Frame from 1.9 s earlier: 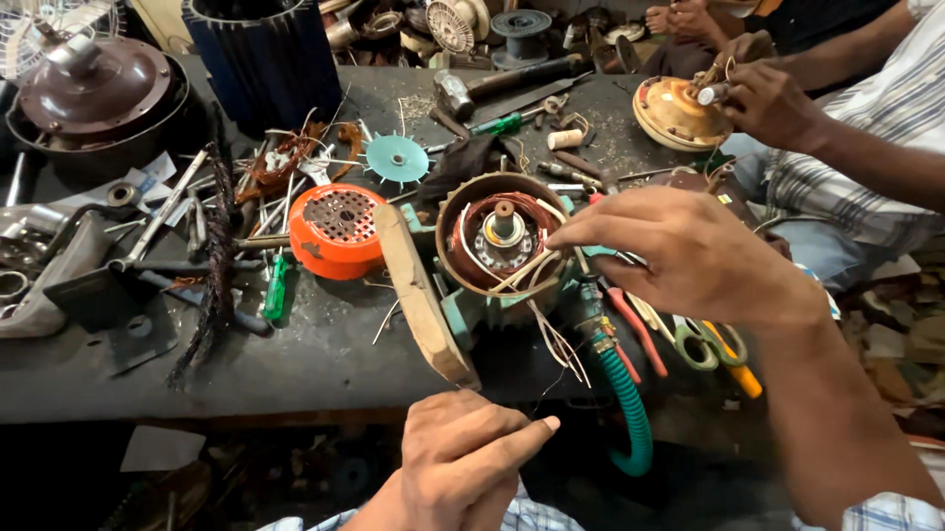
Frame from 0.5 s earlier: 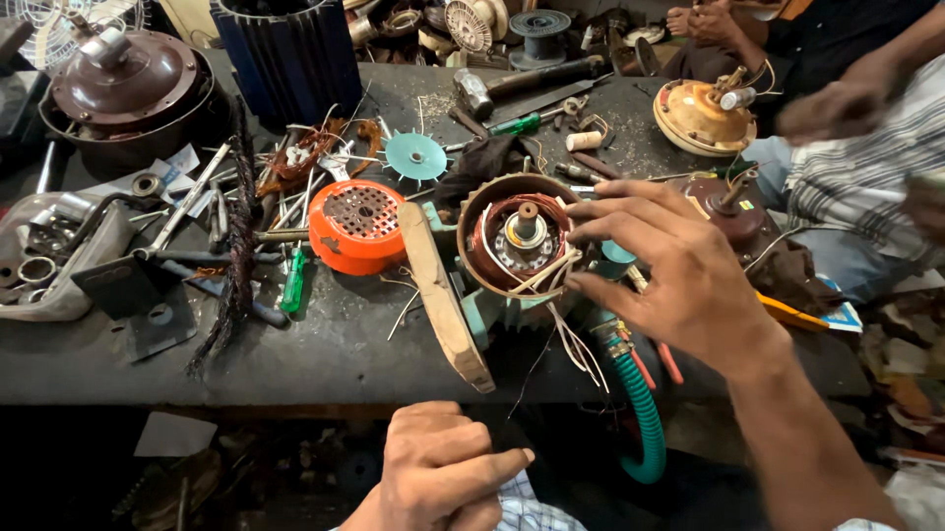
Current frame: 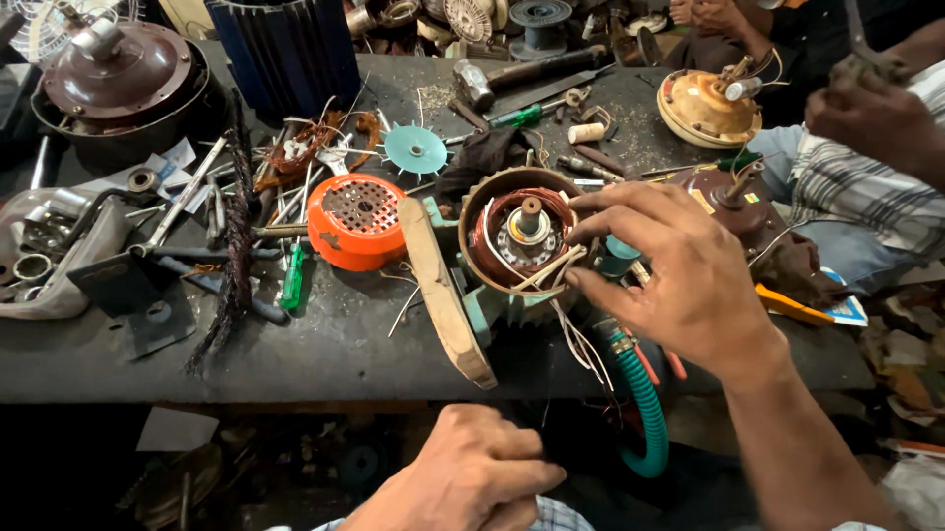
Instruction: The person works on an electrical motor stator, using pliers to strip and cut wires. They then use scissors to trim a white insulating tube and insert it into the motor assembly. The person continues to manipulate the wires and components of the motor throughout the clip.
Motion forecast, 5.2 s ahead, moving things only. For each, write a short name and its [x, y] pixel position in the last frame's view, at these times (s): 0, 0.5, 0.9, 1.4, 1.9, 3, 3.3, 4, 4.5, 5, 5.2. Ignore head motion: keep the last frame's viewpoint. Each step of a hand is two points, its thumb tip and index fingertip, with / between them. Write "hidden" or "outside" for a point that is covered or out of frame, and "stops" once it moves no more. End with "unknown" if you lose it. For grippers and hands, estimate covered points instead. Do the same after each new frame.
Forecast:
white insulating tube: [780, 237] [780, 237] [780, 237] [780, 237] [780, 237] [780, 237] [771, 279] [663, 318] [622, 415] [612, 407] [607, 413]
left hand: [524, 509]/[549, 477] [589, 519]/[611, 487] outside/[621, 523] [472, 491]/[510, 451] [468, 430]/[490, 405] [488, 284]/[526, 232] [584, 243]/[666, 212] [570, 254]/[647, 231] [574, 258]/[649, 226] [577, 265]/[658, 229] [571, 261]/[664, 226]
right hand: [573, 277]/[577, 236] [562, 275]/[576, 232] [555, 273]/[569, 232] [750, 324]/[763, 295] [714, 348]/[713, 328] [713, 300]/[717, 282] [754, 321]/[767, 311] [654, 314]/[665, 290] [624, 292]/[647, 283] [612, 291]/[637, 284] [603, 295]/[629, 287]

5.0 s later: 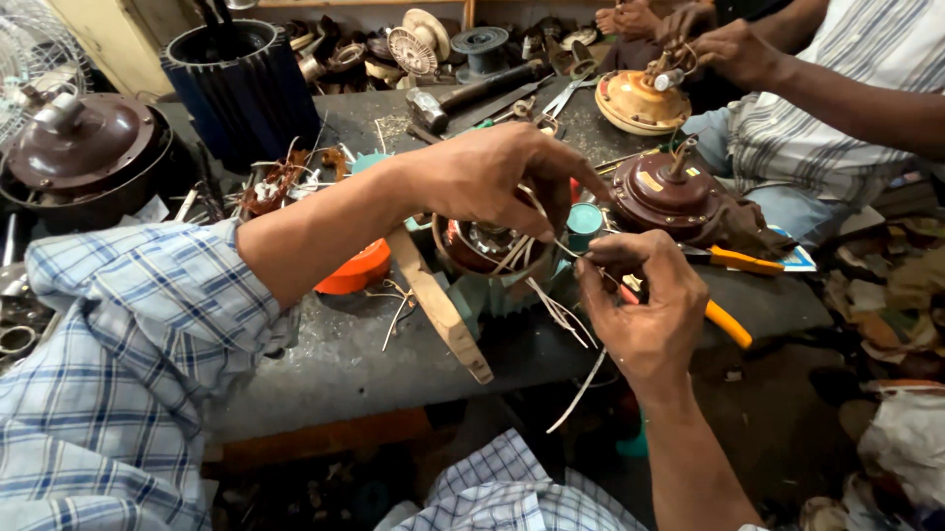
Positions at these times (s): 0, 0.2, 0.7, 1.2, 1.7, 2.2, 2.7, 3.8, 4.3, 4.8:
green-handled scissors: [567, 89] [567, 89] [567, 89] [567, 89] [567, 89] [567, 89] [567, 89] [567, 89] [569, 56] [567, 65]
white insulating tube: [600, 358] [596, 364] [612, 298] [633, 347] [634, 341] [761, 340] [683, 434] [618, 385] hidden hidden
left hand: [547, 239]/[610, 196] [542, 237]/[614, 193] [541, 230]/[629, 182] [538, 226]/[621, 175] [542, 222]/[629, 178] [587, 210]/[669, 160] [641, 448]/[686, 385] [533, 400]/[556, 365] unknown
right hand: [582, 258]/[601, 247] [575, 263]/[595, 251] [599, 290]/[618, 263] [630, 353]/[659, 323] [635, 350]/[670, 315] [792, 377]/[861, 358] [677, 456]/[700, 434] [626, 106]/[626, 93] [557, 94]/[552, 89] [579, 84]/[576, 66]

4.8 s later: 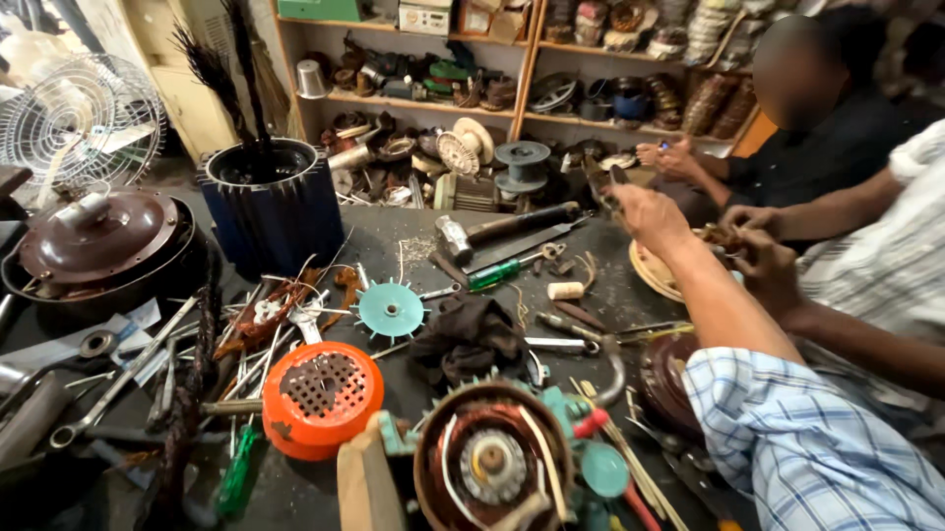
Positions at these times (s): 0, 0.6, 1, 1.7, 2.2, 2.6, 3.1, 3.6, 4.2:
green-handled scissors: [607, 189] outside outside outside outside outside outside outside outside
left hand: outside/[538, 494] outside outside outside outside outside outside/[618, 496] outside/[615, 478] outside/[615, 471]
right hand: [618, 209]/[617, 191] outside outside outside outside outside outside outside outside

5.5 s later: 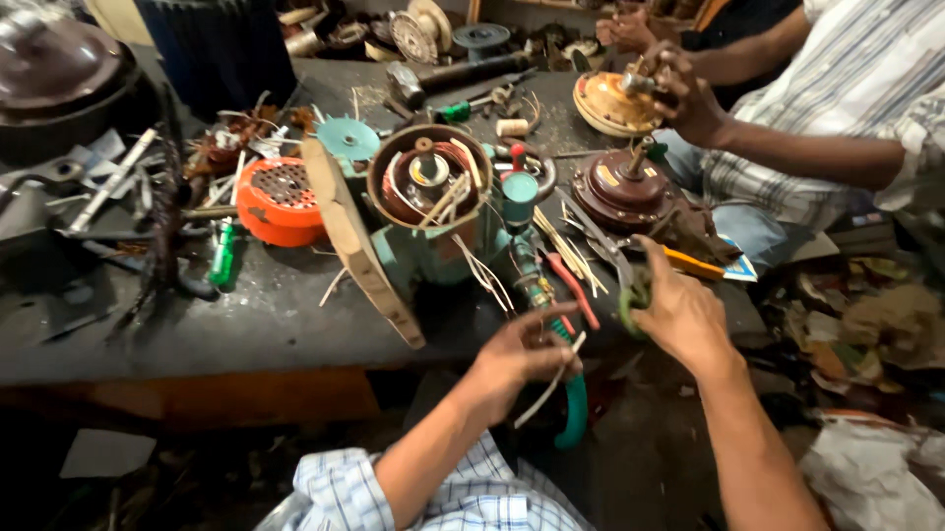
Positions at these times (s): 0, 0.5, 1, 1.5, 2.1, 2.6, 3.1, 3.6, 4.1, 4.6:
green-handled scissors: [622, 271] [588, 201] stops
white insulating tube: [552, 383] [532, 433] [623, 395] [518, 298] [681, 288] [838, 343] [823, 324] [797, 328] [807, 342] [809, 346]
left hand: [567, 357]/[570, 308] [535, 422]/[549, 368] [502, 388]/[499, 340] [484, 230]/[463, 133] [510, 195]/[487, 109] [524, 188]/[501, 111] [539, 197]/[539, 135] [544, 210]/[556, 154] stops
right hand: [624, 312]/[644, 240] [566, 419]/[557, 393] [566, 392]/[559, 370] [514, 227]/[509, 204] [624, 232]/[640, 221] [791, 285]/[816, 272] [725, 293]/[745, 286] [678, 310]/[715, 307] [680, 309]/[724, 308] [676, 308]/[716, 311]

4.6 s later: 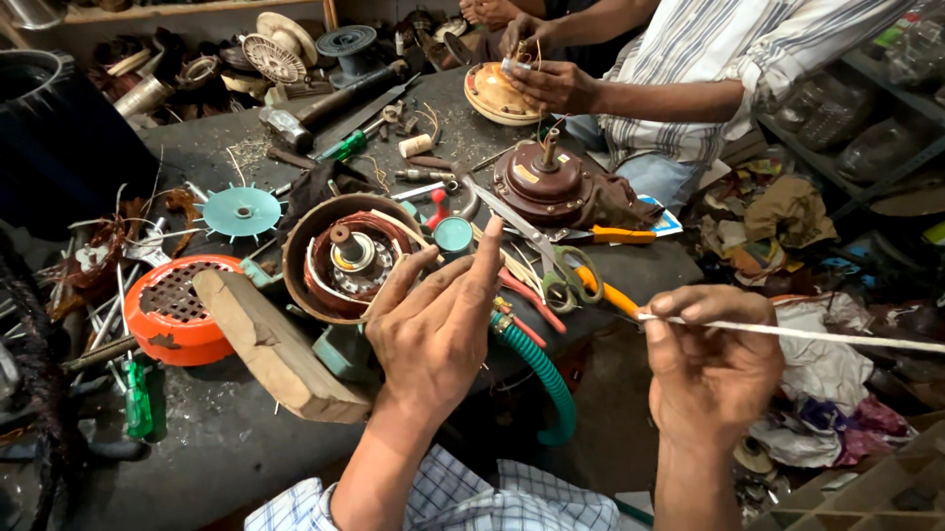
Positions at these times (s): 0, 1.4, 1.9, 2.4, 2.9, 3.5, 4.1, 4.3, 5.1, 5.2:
white insulating tube: [790, 333] [776, 356] [781, 356] [749, 331] [726, 342] [722, 311] [662, 361] [637, 349] [619, 347] [614, 345]
left hand: [495, 267]/[495, 217] [480, 273]/[496, 217] [485, 274]/[497, 215] [487, 273]/[499, 216] [490, 274]/[498, 216] [526, 301]/[518, 229] [526, 301]/[517, 225] [526, 301]/[517, 222] [496, 282]/[496, 216] [491, 282]/[495, 217]
right hand: [652, 322]/[692, 318] [650, 328]/[693, 328] [655, 329]/[699, 326] [624, 319]/[664, 312] [594, 321]/[618, 313] [605, 315]/[619, 302] [568, 319]/[572, 299] [554, 314]/[556, 296] [531, 304]/[528, 282] [522, 299]/[518, 278]

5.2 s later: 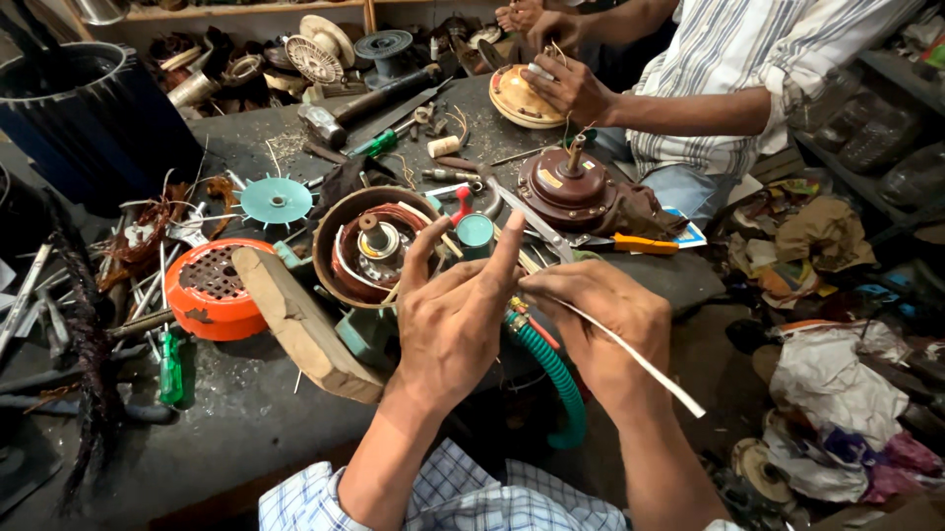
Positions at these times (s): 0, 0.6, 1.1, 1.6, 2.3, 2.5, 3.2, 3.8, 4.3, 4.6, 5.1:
white insulating tube: [625, 345] [644, 316] [620, 302] [604, 279] [593, 275] [600, 266] [587, 256] [599, 246] [586, 256] [595, 250] [583, 199]
left hand: [508, 276]/[515, 212] [493, 260]/[479, 197] [481, 272]/[451, 198] [486, 268]/[449, 193] [475, 259]/[440, 185] [475, 256]/[461, 184] [463, 258]/[431, 180] [473, 261]/[432, 180] [474, 258]/[429, 181] [473, 254]/[451, 177] [438, 233]/[462, 116]
right hand: [538, 295]/[535, 274] [545, 286]/[553, 270] [526, 281]/[530, 267] [512, 273]/[519, 260] [501, 265]/[508, 255] [506, 263]/[511, 253] [493, 262]/[493, 250] [508, 256]/[516, 243] [495, 263]/[501, 248] [501, 255]/[505, 245] [483, 229]/[488, 215]

